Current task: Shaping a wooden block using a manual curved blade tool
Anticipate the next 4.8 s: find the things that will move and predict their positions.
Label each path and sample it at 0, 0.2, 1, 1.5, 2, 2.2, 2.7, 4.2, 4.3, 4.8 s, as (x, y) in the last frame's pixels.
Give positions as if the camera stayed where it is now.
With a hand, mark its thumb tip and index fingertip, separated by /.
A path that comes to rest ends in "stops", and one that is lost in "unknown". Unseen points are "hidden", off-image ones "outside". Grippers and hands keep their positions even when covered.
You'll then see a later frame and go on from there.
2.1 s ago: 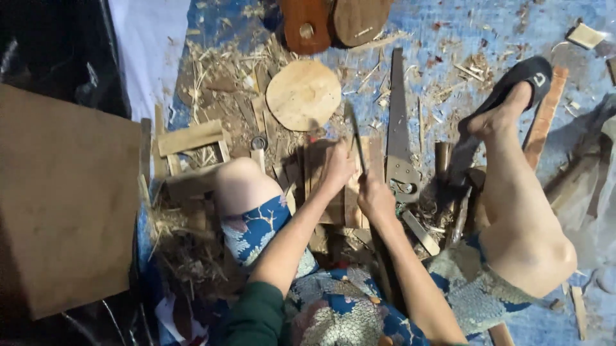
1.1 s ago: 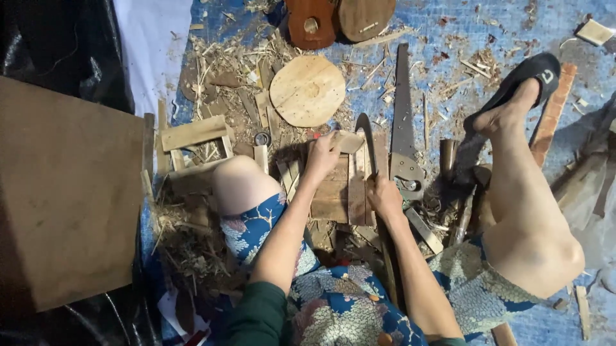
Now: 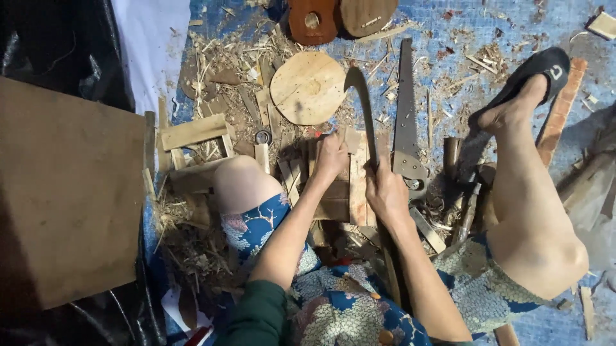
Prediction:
curved billhook blade with long wooden handle: (372, 146) (368, 162) (360, 157) (364, 164) (366, 164) (373, 164) (375, 160) (363, 162) (369, 155) (370, 158)
left hand: (344, 143)/(345, 148) (344, 143)/(346, 146) (336, 148)/(337, 143) (337, 149)/(337, 149) (327, 146)/(324, 134) (333, 146)/(339, 133) (336, 143)/(342, 134) (331, 102)/(335, 102) (330, 103)/(335, 102) (340, 102)/(344, 115)
right hand: (368, 173)/(368, 170) (366, 181)/(369, 183) (355, 178)/(360, 178) (362, 189)/(370, 181) (359, 181)/(362, 181) (367, 180)/(365, 184) (371, 181)/(368, 178) (362, 182)/(367, 184) (368, 174)/(368, 175) (366, 181)/(374, 182)

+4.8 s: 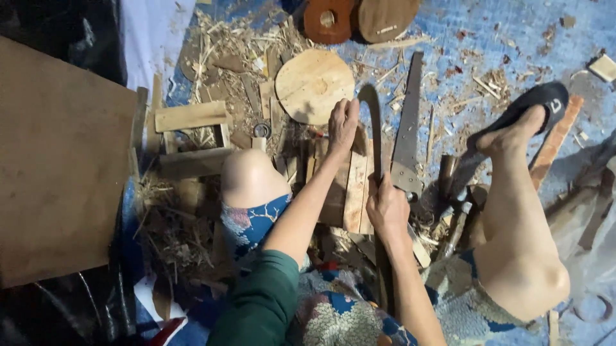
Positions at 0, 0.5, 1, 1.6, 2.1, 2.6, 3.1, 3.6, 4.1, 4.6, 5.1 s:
curved billhook blade with long wooden handle: (377, 159) (379, 159) (364, 163) (379, 159) (377, 154) (396, 156) (382, 155) (397, 154) (509, 187) (491, 189) (462, 176)
small flat rectangular wooden block: (359, 139) (358, 141) (347, 132) (361, 139) (360, 137) (369, 142) (367, 141) (429, 171) (432, 182) (423, 179) (395, 130)
left hand: (355, 97)/(355, 111) (360, 114)/(351, 123) (329, 100)/(342, 113) (350, 99)/(356, 109) (349, 98)/(356, 104) (358, 100)/(363, 107) (356, 99)/(361, 104) (355, 126)/(351, 125) (425, 164)/(424, 175) (416, 184)/(416, 179) (387, 135)/(381, 116)
right hand: (371, 181)/(377, 183) (374, 179)/(378, 183) (361, 187)/(362, 186) (374, 185)/(377, 179) (369, 180)/(377, 175) (388, 182)/(387, 179) (372, 184)/(376, 181) (386, 179)/(386, 177) (484, 206)/(476, 200) (474, 204)/(467, 198) (446, 193)/(440, 190)

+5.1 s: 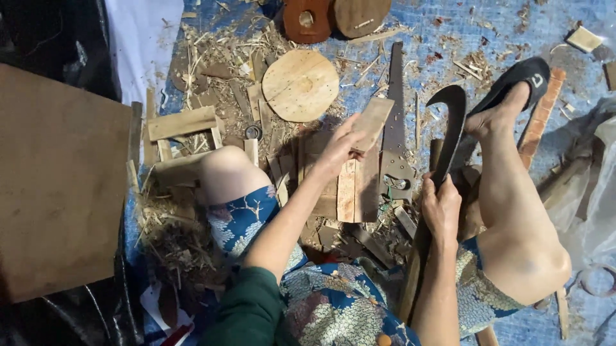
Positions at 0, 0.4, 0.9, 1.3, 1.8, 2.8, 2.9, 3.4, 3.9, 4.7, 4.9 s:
curved billhook blade with long wooden handle: (444, 163) (408, 164) (363, 166) (369, 157) (366, 157) (365, 154) (366, 154) (364, 157) (363, 157) (377, 148) (365, 155)
small flat rectangular wooden block: (371, 124) (348, 137) (343, 131) (349, 135) (351, 133) (353, 130) (352, 130) (357, 129) (353, 133) stops
left hand: (367, 130)/(361, 112) (337, 131)/(337, 128) (346, 115)/(343, 125) (336, 94)/(343, 107) (341, 91)/(346, 101) (340, 92)/(343, 100) (337, 90)/(342, 99) (345, 91)/(352, 101) (336, 98)/(339, 100) (335, 96)/(345, 107) (337, 95)/(343, 100)
right hand: (429, 182)/(424, 179) (395, 183)/(390, 181) (362, 187)/(357, 186) (363, 178)/(361, 177) (365, 175)/(363, 173) (361, 181)/(365, 179) (364, 181)/(366, 177) (360, 178)/(362, 176) (361, 179)/(366, 177) (371, 174)/(367, 171) (362, 179)/(363, 175)

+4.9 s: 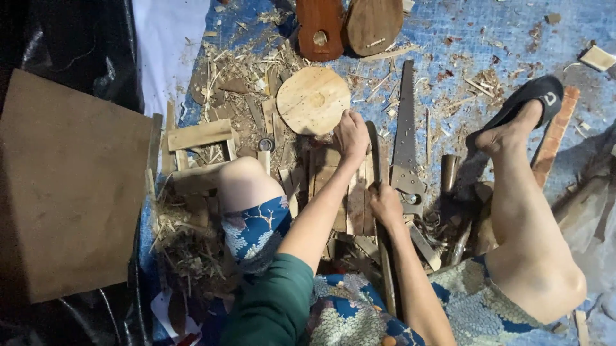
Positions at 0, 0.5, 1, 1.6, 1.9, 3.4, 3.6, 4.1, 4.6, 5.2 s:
curved billhook blade with long wooden handle: (376, 168) (373, 165) (377, 166) (383, 158) (379, 167) (374, 165) (385, 156) (369, 164) (375, 167) (376, 163)
right hand: (373, 192)/(374, 189) (370, 183)/(366, 184) (375, 188)/(375, 188) (375, 178)/(378, 178) (379, 189)/(379, 189) (371, 186)/(370, 185) (376, 179)/(375, 177) (366, 185)/(366, 184) (372, 189)/(376, 174) (372, 182)/(376, 183)

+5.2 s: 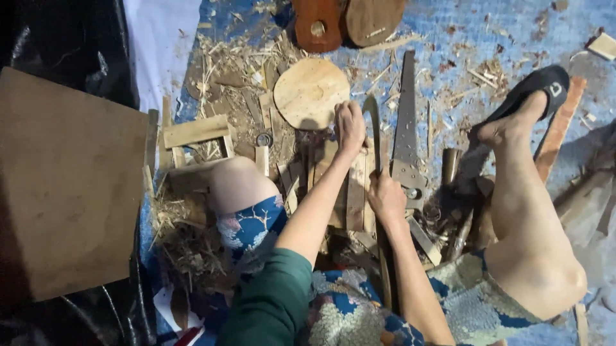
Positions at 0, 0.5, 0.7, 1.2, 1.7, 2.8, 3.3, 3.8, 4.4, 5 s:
curved billhook blade with long wooden handle: (377, 159) (381, 167) (384, 167) (387, 169) (383, 173) (372, 160) (361, 165) (368, 170) (369, 159) (364, 170)
small flat rectangular wooden block: (363, 143) (355, 135) (351, 140) (354, 144) (346, 139) (348, 139) (346, 139) (346, 142) (346, 140) (343, 146)
left hand: (353, 100)/(359, 107) (351, 109)/(358, 115) (347, 139)/(338, 118) (348, 152)/(347, 131) (339, 131)/(343, 121) (341, 111)/(331, 111) (341, 115)/(333, 117) (342, 120)/(333, 118) (339, 115)/(331, 112) (335, 117)/(331, 117)
right hand: (373, 178)/(378, 179) (371, 185)/(369, 184) (376, 182)/(372, 183) (378, 183)/(374, 183) (378, 195)/(373, 195) (368, 185)/(370, 182) (358, 189)/(366, 186) (367, 191)/(371, 188) (366, 182)/(368, 177) (360, 195)/(367, 189)

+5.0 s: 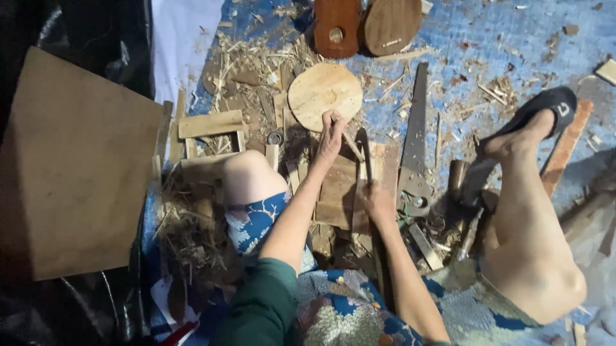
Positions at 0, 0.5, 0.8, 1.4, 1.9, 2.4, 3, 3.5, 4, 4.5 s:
curved billhook blade with long wooden handle: (369, 171) (401, 170) (403, 169) (424, 175) (418, 180) (407, 187) (399, 186) (415, 199) (414, 182) (400, 176)
small flat rectangular wooden block: (351, 145) (351, 138) (351, 139) (343, 129) (341, 135) (341, 141) (352, 150) (362, 156) (381, 144) (384, 145)
left hand: (345, 116)/(341, 115) (336, 118)/(334, 129) (343, 133)/(337, 131) (319, 124)/(320, 122) (315, 137)/(320, 135) (322, 142)/(321, 136) (331, 148)/(329, 140) (353, 150)/(348, 140) (381, 135)/(379, 121) (386, 138)/(387, 128)
right hand: (364, 195)/(370, 189) (393, 188)/(390, 188) (399, 188)/(395, 188) (416, 196)/(412, 195) (407, 200)/(407, 202) (399, 210)/(401, 214) (391, 206)/(398, 204) (406, 220)/(401, 217) (403, 199)/(399, 199) (388, 191)/(393, 189)

